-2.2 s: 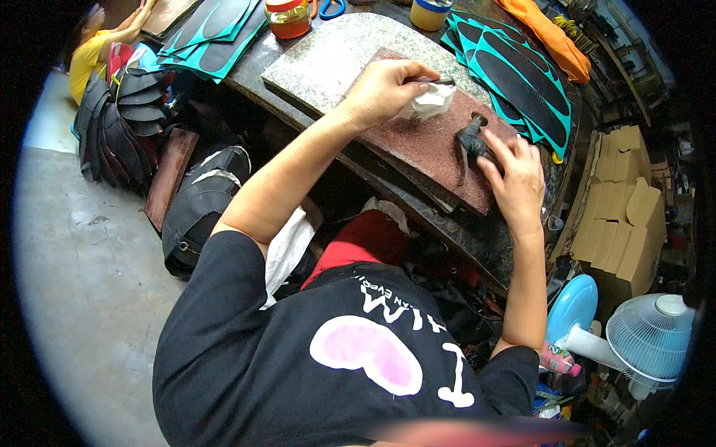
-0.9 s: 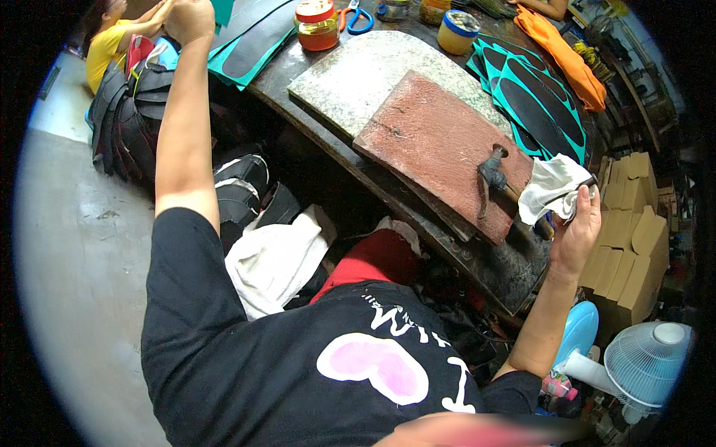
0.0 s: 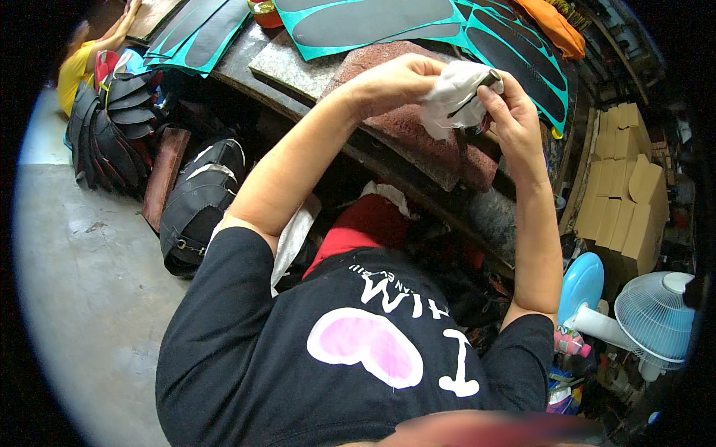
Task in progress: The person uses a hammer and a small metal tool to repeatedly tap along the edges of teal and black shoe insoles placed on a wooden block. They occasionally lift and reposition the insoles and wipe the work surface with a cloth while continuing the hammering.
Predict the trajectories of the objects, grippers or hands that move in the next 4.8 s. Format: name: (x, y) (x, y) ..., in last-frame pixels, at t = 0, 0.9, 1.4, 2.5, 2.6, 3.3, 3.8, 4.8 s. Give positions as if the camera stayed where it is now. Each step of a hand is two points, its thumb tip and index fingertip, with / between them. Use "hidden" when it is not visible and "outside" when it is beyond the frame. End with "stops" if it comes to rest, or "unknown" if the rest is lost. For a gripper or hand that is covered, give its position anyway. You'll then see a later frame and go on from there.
small metal punch: (470, 97) (496, 82) (574, 135) (396, 40) (393, 45) (384, 45) (261, 40) (262, 101)
small white cloth: (452, 96) (498, 76) (506, 56) (442, 47) stops
teal sheet with black insoles: (369, 20) (369, 20) (369, 20) (369, 20) (369, 20) outside (399, 13) (359, 91)
left hand: (456, 86)/(468, 83) (486, 73)/(492, 68) (474, 49)/(477, 51) (415, 57)/(413, 47) (406, 59)/(403, 50) (397, 51)/(398, 44) (260, 41)/(269, 32) (271, 110)/(272, 103)
right hand: (481, 88)/(473, 77) (499, 66)/(500, 63) (583, 132)/(586, 127) (448, 12)/outside (442, 10)/outside outside (492, 32)/(474, 18) (476, 56)/(479, 54)

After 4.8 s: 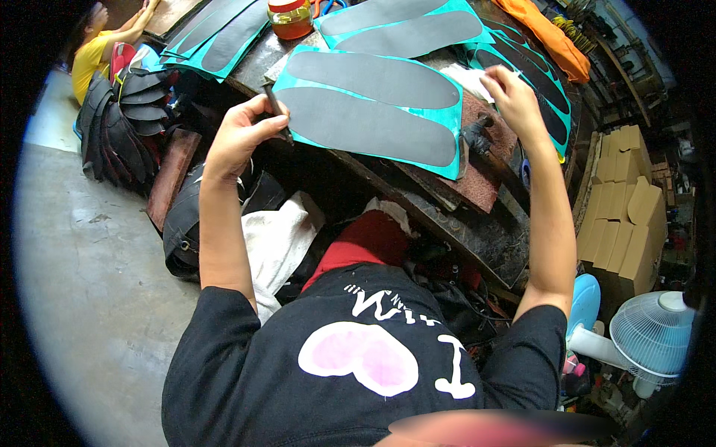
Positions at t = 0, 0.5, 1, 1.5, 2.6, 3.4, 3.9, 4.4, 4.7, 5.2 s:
claw hammer: (483, 143) (490, 120) outside (565, 81) (483, 77) (472, 86) (499, 31) (496, 48) (474, 59) (541, 43)
small metal punch: (276, 112) (226, 126) (243, 128) (320, 89) (386, 42) (389, 46) (428, 44) (398, 48) (429, 58) (426, 54)
teal sheet with black insoles: (369, 108) (330, 118) (342, 116) (405, 103) (408, 124) (404, 129) stops
teal sheet with black insoles: (401, 27) (401, 27) (401, 21) (472, 41) stops
left hand: (284, 121)/(286, 115) (234, 138)/(237, 128) (254, 140)/(253, 132) (327, 101)/(327, 99) (402, 43)/(394, 42) (405, 54)/(400, 51) (418, 59)/(420, 50) (413, 58)/(407, 52) (424, 63)/(420, 56) (431, 64)/(425, 54)
right hand: (484, 79)/(486, 78) (502, 141)/(507, 126) (478, 14)/(491, 13) (550, 90)/(553, 94) (483, 93)/(485, 87) (477, 105)/(486, 92) (496, 60)/(512, 38) (500, 78)/(511, 58) (477, 75)/(486, 54) (521, 77)/(539, 51)

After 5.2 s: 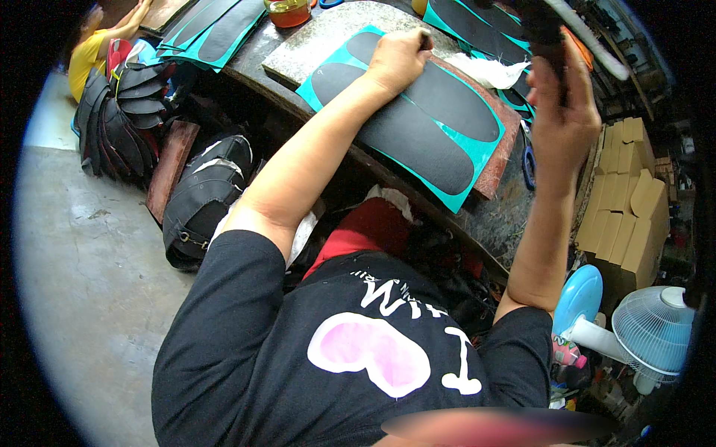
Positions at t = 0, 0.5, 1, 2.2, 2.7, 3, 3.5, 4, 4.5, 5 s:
claw hammer: (545, 28) (548, 37) (561, 47) (499, 66) (484, 48) (541, 24) (548, 32) (552, 39) (553, 42) (508, 66)
small metal punch: (426, 40) (421, 41) (427, 43) (389, 30) (413, 35) (409, 33) (415, 36) (424, 38) (436, 43) (389, 26)
left hand: (432, 49)/(426, 40) (433, 52)/(428, 45) (437, 56)/(432, 48) (408, 41)/(402, 40) (415, 42)/(414, 37) (422, 45)/(415, 40) (427, 47)/(420, 41) (436, 52)/(431, 47) (444, 57)/(440, 48) (409, 35)/(406, 35)
right hand: (524, 62)/(543, 37) (539, 72)/(557, 51) (550, 81)/(564, 57) (503, 88)/(514, 67) (487, 65)/(500, 50) (532, 58)/(549, 35) (540, 68)/(551, 46) (539, 74)/(556, 51) (543, 79)/(556, 57) (508, 88)/(523, 70)

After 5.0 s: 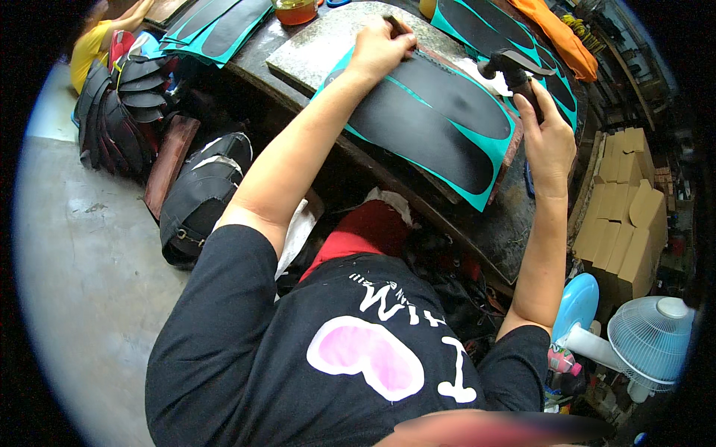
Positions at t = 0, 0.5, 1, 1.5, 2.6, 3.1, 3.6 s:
claw hammer: (515, 74) (483, 54) (490, 59) (500, 64) (538, 36) (545, 43) (546, 54)
small metal punch: (396, 28) (436, 47) (445, 53) (452, 58) (413, 34) (421, 35) (427, 39)
left hand: (416, 37)/(413, 37) (436, 56)/(436, 49) (444, 59)/(439, 51) (450, 64)/(447, 54) (425, 47)/(419, 43) (433, 50)/(429, 46) (440, 55)/(436, 52)
right hand: (515, 96)/(530, 78) (483, 70)/(496, 54) (494, 83)/(505, 66) (500, 84)/(512, 69) (529, 75)/(546, 52) (541, 81)/(554, 62) (540, 89)/(557, 71)

